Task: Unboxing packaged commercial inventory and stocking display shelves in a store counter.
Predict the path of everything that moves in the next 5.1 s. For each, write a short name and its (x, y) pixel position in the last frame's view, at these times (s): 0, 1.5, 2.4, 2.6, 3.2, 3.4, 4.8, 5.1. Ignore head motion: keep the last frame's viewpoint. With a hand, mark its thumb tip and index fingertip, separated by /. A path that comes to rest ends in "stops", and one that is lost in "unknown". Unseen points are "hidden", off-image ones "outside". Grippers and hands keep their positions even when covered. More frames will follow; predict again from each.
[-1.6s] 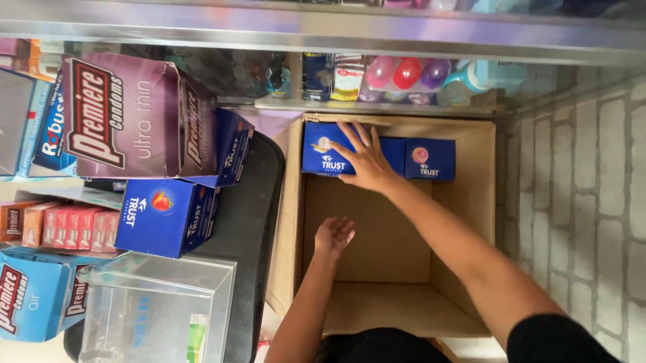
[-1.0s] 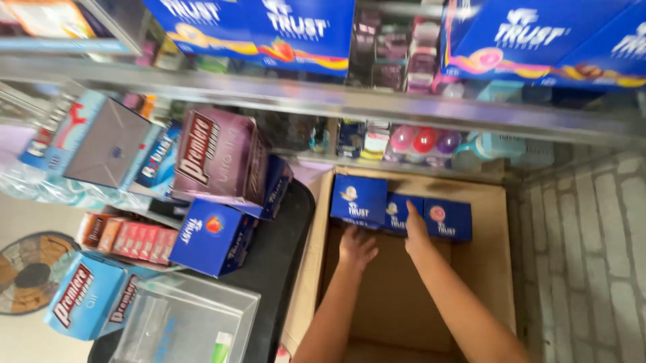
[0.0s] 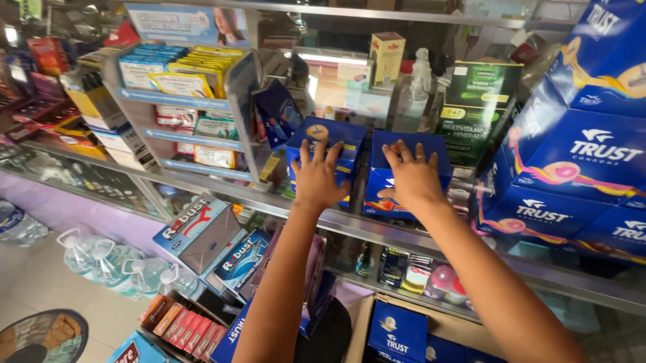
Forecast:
blue Trust box with yellow price sticker: (325, 153) (369, 167) (370, 165) (368, 165) (369, 160) (370, 163) (424, 245) outside
blue strawberry Trust box: (408, 171) (451, 193) (503, 326) outside outside outside outside outside
left hand: (343, 185)/(341, 142) (372, 187)/(358, 158) (363, 204)/(363, 194) (361, 209)/(365, 197) (361, 205)/(358, 195) (362, 209)/(360, 196) (440, 300)/(362, 274) outside
right hand: (380, 197)/(388, 146) (405, 201)/(443, 178) (464, 323)/(501, 303) outside/(506, 345) outside outside outside outside

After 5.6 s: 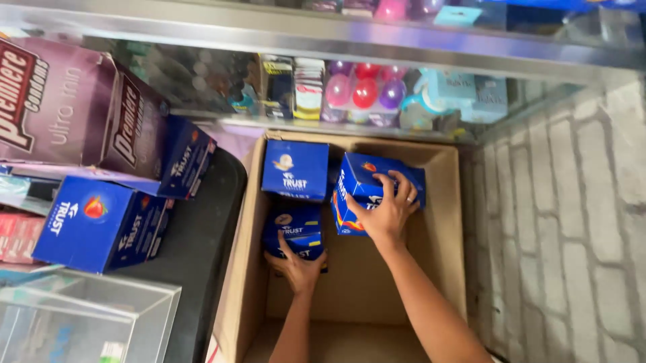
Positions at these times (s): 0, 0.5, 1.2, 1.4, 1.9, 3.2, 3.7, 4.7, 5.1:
blue Trust box with yellow price sticker: (296, 234) (306, 207) (300, 213) (304, 207) (304, 207) (304, 207) (307, 215) (287, 218) (281, 228)
blue strawberry Trust box: (371, 194) (372, 165) (366, 172) (361, 167) (364, 168) (370, 166) stops
left hand: (325, 252)/(279, 230) (329, 233)/(287, 223) (324, 236)/(282, 238) (325, 241)/(280, 246) (360, 213)/(354, 183) (349, 217)/(343, 196) (304, 244)/(292, 245) (299, 237)/(296, 241) (293, 239)/(292, 241)
right hand: (349, 197)/(375, 177) (342, 192)/(366, 170) (383, 190)/(393, 182) (363, 189)/(395, 167) (369, 190)/(373, 158) (366, 205)/(373, 179) (321, 241)/(321, 235) (305, 234)/(307, 226) (294, 227)/(296, 224)

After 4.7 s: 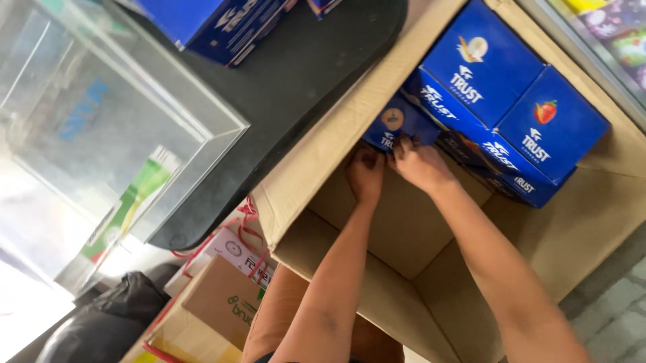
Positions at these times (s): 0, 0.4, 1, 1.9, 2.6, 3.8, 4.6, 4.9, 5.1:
blue Trust box with yellow price sticker: (400, 126) (393, 135) (392, 135) (399, 134) (413, 142) (415, 148) (408, 152) stops
blue strawberry Trust box: (217, 22) (217, 22) (217, 22) (217, 22) (217, 22) (217, 22) (217, 22) (260, 14) (256, 13)
left hand: (381, 154)/(371, 155) (375, 152)/(368, 152) (374, 150)/(365, 153) (381, 152)/(358, 144) (385, 150)/(367, 137) (387, 157)/(371, 146) (315, 87)/(284, 45) (289, 88)/outside (275, 82)/outside
right hand: (394, 158)/(403, 149) (399, 144)/(401, 141) (410, 137)/(415, 133) (392, 162)/(407, 146) (417, 174)/(431, 165) (412, 180)/(416, 176) (383, 205)/(386, 199) (296, 184)/(296, 176) (285, 154)/(287, 145)

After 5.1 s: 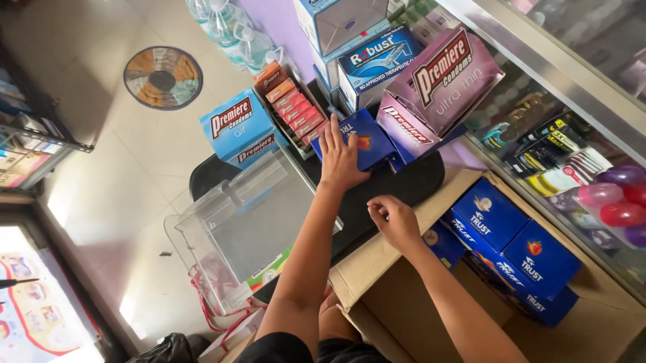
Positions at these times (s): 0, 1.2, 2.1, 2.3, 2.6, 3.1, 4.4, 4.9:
blue strawberry Trust box: (535, 262) (535, 262) (535, 262) (535, 262) (535, 262) (545, 250) (525, 345) (496, 335)
blue strawberry Trust box: (357, 141) (478, 300) (441, 326) (450, 337) (458, 334) (441, 358) outside outside
left hand: (368, 173)/(354, 137) (501, 309)/(464, 288) (441, 309)/(434, 293) (437, 320)/(467, 307) (448, 344)/(459, 305) (441, 348)/(449, 331) (459, 290)/(464, 295) (466, 307)/(460, 301)
right hand: (370, 209)/(371, 205) outside outside/(457, 360) outside outside (539, 279)/(578, 252) outside/(551, 332) (493, 326)/(514, 314)

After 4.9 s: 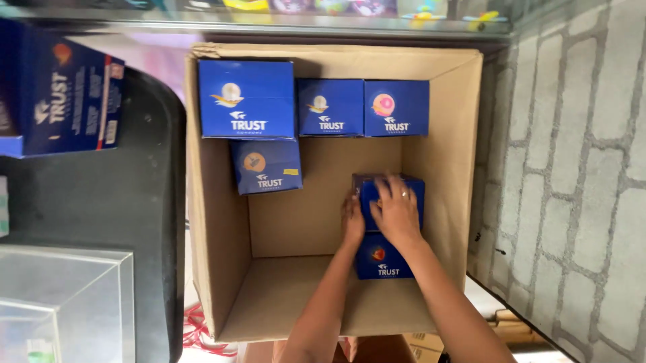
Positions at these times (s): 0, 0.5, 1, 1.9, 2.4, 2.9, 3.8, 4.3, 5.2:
blue strawberry Trust box: (389, 203) (391, 217) (377, 233) stops
blue strawberry Trust box: (61, 93) (61, 93) (61, 93) outside outside outside (332, 276) (409, 215) outside
left hand: (354, 198)/(351, 191) (345, 218)/(340, 216) outside unknown
right hand: (373, 208)/(379, 179) (369, 214)/(382, 185) (209, 303)/(204, 260) outside outside outside outside/(303, 263) (386, 250)/(482, 203) (342, 334)/(353, 289)

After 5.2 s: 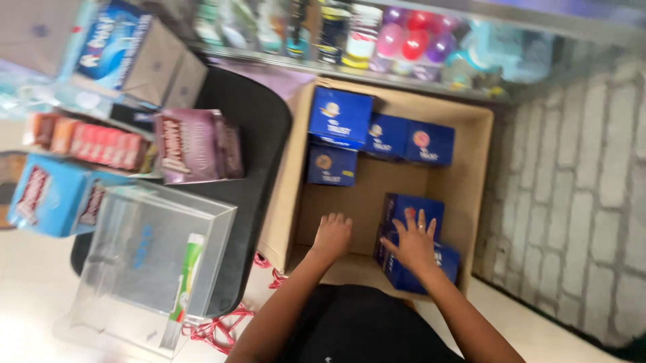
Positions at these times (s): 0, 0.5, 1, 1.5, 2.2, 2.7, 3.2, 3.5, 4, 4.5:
blue strawberry Trust box: (419, 264) (378, 260) (378, 260) hidden hidden hidden hidden hidden hidden hidden
purple Premiere ultra thin box: (198, 146) (178, 159) (178, 153) stops
left hand: (345, 232)/(343, 227) (101, 153)/(83, 145) (296, 206)/(294, 176) (379, 202)/(395, 160) unknown
right hand: (387, 244)/(396, 219) (379, 248)/(389, 228) (365, 211)/(374, 182) (399, 194)/(400, 172) unknown

